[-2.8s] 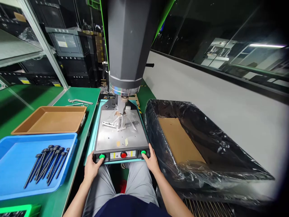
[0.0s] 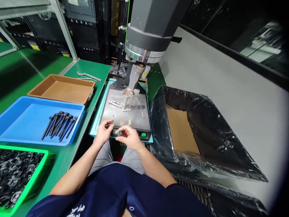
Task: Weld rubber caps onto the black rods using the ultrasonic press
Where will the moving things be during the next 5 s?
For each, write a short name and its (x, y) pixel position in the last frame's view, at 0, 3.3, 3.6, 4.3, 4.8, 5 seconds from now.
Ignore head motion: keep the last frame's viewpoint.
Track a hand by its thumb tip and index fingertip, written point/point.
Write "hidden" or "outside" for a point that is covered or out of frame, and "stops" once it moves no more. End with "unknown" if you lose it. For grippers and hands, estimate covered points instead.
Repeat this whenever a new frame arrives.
black rod with round head: hidden hidden hidden (115, 138) (120, 135) (127, 142)
small black rubber cap: hidden (46, 153) (75, 140) (113, 136) (119, 131) (125, 130)
left hand: (115, 124)/(113, 120) (48, 156)/(50, 153) (79, 142)/(77, 138) (111, 139)/(113, 133) (118, 135)/(120, 130) (122, 131)/(123, 127)

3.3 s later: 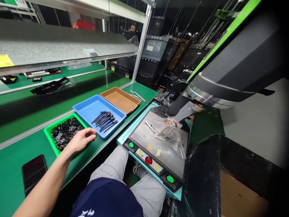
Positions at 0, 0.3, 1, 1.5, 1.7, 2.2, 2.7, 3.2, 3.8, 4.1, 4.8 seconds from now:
black rod with round head: hidden hidden (143, 156) (148, 156) (152, 170) (145, 154) (160, 139) (175, 124) (174, 123) stops
small black rubber cap: (96, 133) (114, 136) (142, 153) (149, 152) (154, 155) (145, 151) (160, 136) (175, 122) stops
left hand: (98, 136)/(97, 134) (117, 140)/(115, 135) (141, 154)/(145, 150) (148, 155)/(151, 151) (152, 155)/(153, 151) (162, 134)/(159, 131) (175, 140)/(166, 127) (176, 140)/(167, 126) (174, 138)/(166, 125) (174, 140)/(165, 127) (171, 142)/(165, 132)

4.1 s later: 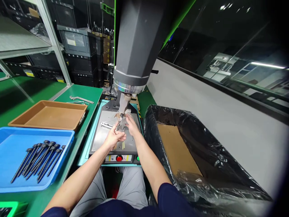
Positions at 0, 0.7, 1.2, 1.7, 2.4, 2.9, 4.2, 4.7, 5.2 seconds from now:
black rod with round head: (122, 117) (122, 117) (122, 117) (122, 117) (122, 117) (122, 117) (121, 148) (119, 157) (111, 156)
small black rubber cap: (122, 115) (122, 115) (122, 115) (122, 115) hidden hidden (122, 141) (119, 156) (111, 153)
left hand: (126, 132)/(118, 123) (126, 134)/(120, 128) (99, 156)/(95, 148) (96, 157)/(91, 150) (98, 153)/(93, 145) (122, 135)/(119, 131) (123, 130)/(123, 132) (117, 163)/(117, 155) (112, 167)/(112, 163)
right hand: (126, 117)/(125, 113) (126, 129)/(126, 128) (141, 155)/(144, 150) (140, 158)/(146, 151) (140, 159)/(146, 152) (136, 158)/(137, 153) (119, 144)/(122, 141) (113, 163)/(119, 156) (109, 162)/(108, 159)

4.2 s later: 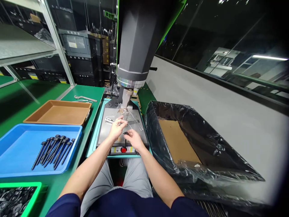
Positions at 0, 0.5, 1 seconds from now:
black rod with round head: (126, 139) (124, 146) (117, 145)
small black rubber cap: (126, 133) (124, 146) (117, 142)
left hand: (127, 123)/(127, 124) (123, 151)/(122, 145) (118, 153)/(119, 151)
right hand: (123, 135)/(126, 133) (120, 150)/(124, 145) (116, 149)/(115, 148)

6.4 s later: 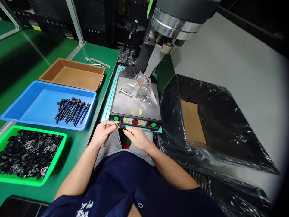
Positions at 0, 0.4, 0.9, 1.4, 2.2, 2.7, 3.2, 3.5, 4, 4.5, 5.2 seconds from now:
black rod with round head: (123, 128) (125, 129) (131, 128) (142, 129) (133, 116) (152, 83) (148, 78) (148, 78) (148, 80) stops
small black rubber cap: (118, 125) (122, 127) (126, 126) (137, 124) (143, 97) (147, 83) (144, 79) stops
left hand: (117, 127)/(115, 126) (120, 128)/(118, 125) (126, 129)/(124, 126) (134, 127)/(134, 124) (144, 92)/(138, 86) (147, 91)/(135, 82) (146, 89)/(135, 81) (145, 89)/(135, 81) (146, 90)/(135, 82) (146, 91)/(134, 83) (129, 108)/(124, 101)
right hand: (125, 131)/(127, 137) (125, 132)/(129, 139) (129, 131)/(129, 137) (138, 126)/(132, 123) (128, 103)/(126, 103) (146, 85)/(146, 81) (146, 78)/(144, 76) (145, 79)/(143, 77) (149, 81)/(148, 79) (153, 85)/(152, 83) (163, 113)/(165, 111)

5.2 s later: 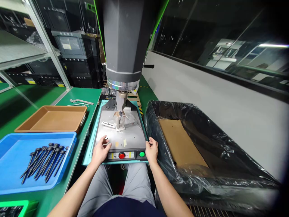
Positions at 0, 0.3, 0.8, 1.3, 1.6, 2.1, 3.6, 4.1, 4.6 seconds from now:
black rod with round head: (121, 116) (121, 116) (121, 116) (121, 116) (121, 116) (121, 116) (120, 156) (113, 155) (108, 157)
small black rubber cap: (121, 113) (121, 113) (121, 113) hidden hidden hidden (122, 154) (116, 149) (112, 150)
clear plastic film: (126, 119) (126, 119) (126, 119) (126, 119) (126, 119) (126, 122) (122, 125) stops
left hand: (111, 144)/(106, 136) (100, 157)/(92, 149) (100, 156)/(94, 149) (99, 153)/(94, 148) (113, 138)/(111, 131) (125, 126)/(123, 128) (116, 142)/(114, 140) (116, 164)/(116, 162) (112, 166)/(112, 165)
right hand: (147, 141)/(149, 138) (143, 152)/(148, 144) (143, 155)/(148, 145) (142, 155)/(148, 145) (144, 153)/(147, 145) (117, 146)/(116, 144) (117, 159)/(121, 152) (114, 157)/(112, 153) (107, 159)/(110, 158)

